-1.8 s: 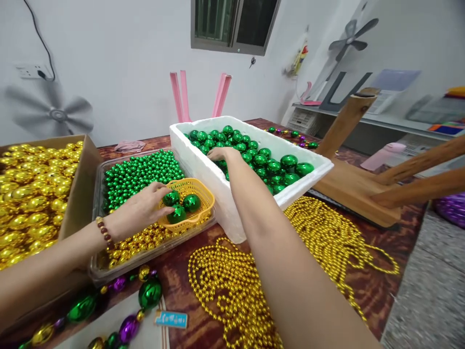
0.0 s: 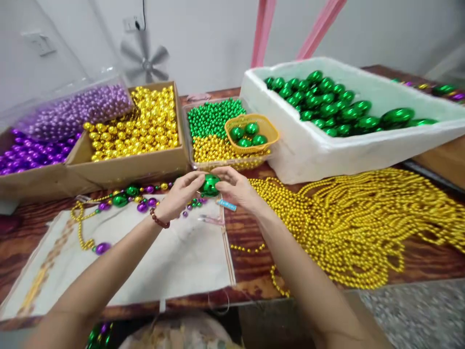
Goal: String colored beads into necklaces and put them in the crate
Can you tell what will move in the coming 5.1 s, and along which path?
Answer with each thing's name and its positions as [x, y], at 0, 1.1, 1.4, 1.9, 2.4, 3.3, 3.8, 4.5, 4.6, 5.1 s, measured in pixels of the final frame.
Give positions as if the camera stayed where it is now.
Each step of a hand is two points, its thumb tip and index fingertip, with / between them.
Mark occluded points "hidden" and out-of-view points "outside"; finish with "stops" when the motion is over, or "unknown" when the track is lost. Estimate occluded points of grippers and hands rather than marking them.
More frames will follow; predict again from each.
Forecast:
large green bead: [209, 184] [152, 254] [153, 237] [146, 214] [150, 223] [143, 237] [163, 238] [190, 241] [190, 242] [177, 252]
long beading needle: hidden [193, 243] [188, 241] [159, 256] [157, 254] [152, 262] [155, 225] [182, 226] [182, 227] [163, 238]
left hand: [207, 176]/[212, 176] [135, 274]/[133, 252] [136, 255]/[133, 234] [116, 225]/[125, 210] [120, 235]/[127, 217] [104, 261]/[109, 230] [146, 249]/[147, 228] [176, 220]/[182, 217] [176, 219]/[181, 217] [140, 221]/[146, 216]
right hand: [213, 184]/[212, 174] [203, 254]/[201, 255] [197, 258]/[196, 262] [166, 280]/[162, 285] [161, 273]/[157, 277] [156, 272]/[148, 275] [157, 256]/[156, 260] [184, 256]/[184, 261] [185, 257]/[187, 261] [175, 266]/[177, 273]

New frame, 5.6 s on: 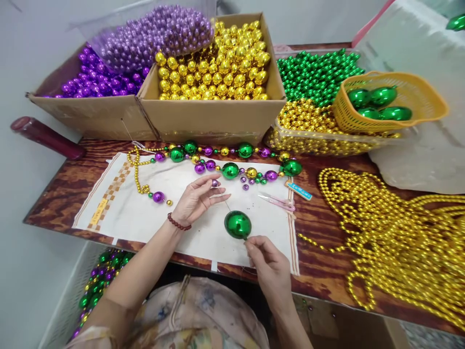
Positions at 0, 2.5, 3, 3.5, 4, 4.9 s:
large green bead: [238, 225] [172, 205] stops
long beading needle: [229, 207] hidden hidden hidden [266, 207] [270, 193]
small lilac bead: [215, 183] [187, 203] stops
medium gold bead: hidden hidden hidden [215, 78] [241, 191] [256, 214]
left hand: [215, 181]/[219, 176] [186, 101]/[188, 104] [198, 97]/[190, 91] [211, 74]/[210, 76] [243, 198]/[249, 180] [255, 221]/[254, 198]

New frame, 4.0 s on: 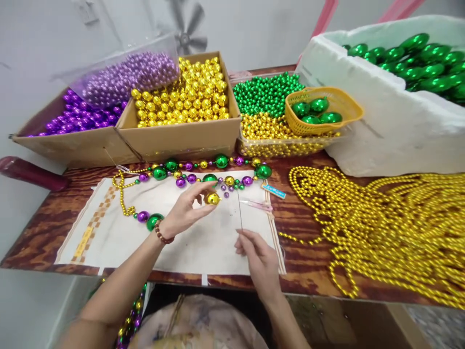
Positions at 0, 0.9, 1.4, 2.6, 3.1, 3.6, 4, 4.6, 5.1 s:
long beading needle: [240, 210] [241, 197] [251, 203] [278, 224] [223, 229] [217, 230] [218, 231] [213, 199] [220, 201]
medium gold bead: [213, 199] [230, 218] [231, 221] [263, 250] [208, 201] [205, 198] [209, 207] [213, 212] [222, 218]
left hand: [215, 205]/[219, 188] [230, 225]/[226, 204] [231, 226]/[235, 212] [262, 261]/[266, 242] [205, 204]/[207, 192] [199, 197]/[204, 189] [204, 210]/[207, 196] [209, 213]/[211, 201] [222, 222]/[223, 208]
right hand: [241, 234]/[234, 232] [236, 225]/[231, 221] [246, 232]/[240, 228] [278, 254]/[270, 247] [231, 258]/[224, 253] [226, 256]/[219, 251] [224, 249]/[216, 244] [220, 233]/[213, 228] [224, 228]/[223, 230]

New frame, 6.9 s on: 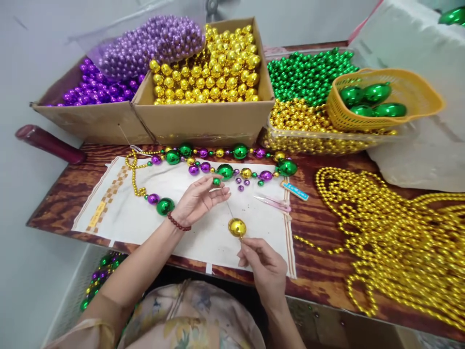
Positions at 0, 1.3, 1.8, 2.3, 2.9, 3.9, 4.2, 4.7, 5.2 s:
long beading needle: [230, 210] hidden hidden [226, 194] [233, 199] [229, 198] [227, 199] [223, 201] [222, 201]
medium gold bead: [237, 228] hidden hidden [232, 217] [241, 225] [240, 225] [239, 226] [234, 227] [231, 226]
small green bead: [217, 181] hidden hidden [230, 206] [237, 213] [235, 213] [233, 214] [229, 214] [228, 214]
medium purple bead: hidden hidden hidden [163, 129] [215, 180] [212, 182] [213, 177] stops
left hand: [217, 179]/[221, 178] [100, 89]/[105, 90] [124, 94]/[120, 90] [163, 128]/[168, 119] [214, 176]/[222, 166] [217, 185]/[220, 172] [214, 172]/[216, 170] [213, 166]/[220, 172] [214, 167]/[222, 174]

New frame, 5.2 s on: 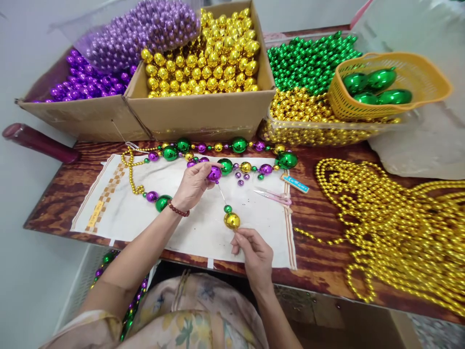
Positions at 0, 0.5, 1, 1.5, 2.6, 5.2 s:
long beading needle: [222, 196] [231, 195] [232, 201] [226, 198] [222, 196] outside
medium purple bead: [214, 174] [229, 180] [231, 187] [223, 183] [218, 177] [205, 203]
left hand: [213, 162]/[221, 169] [227, 182]/[234, 166] [234, 196]/[234, 175] [229, 191]/[227, 171] [220, 181]/[217, 169] [206, 208]/[210, 200]
right hand: [238, 233]/[235, 236] [234, 223]/[230, 228] [232, 227]/[228, 232] [231, 226]/[226, 232] [230, 226]/[225, 231] outside

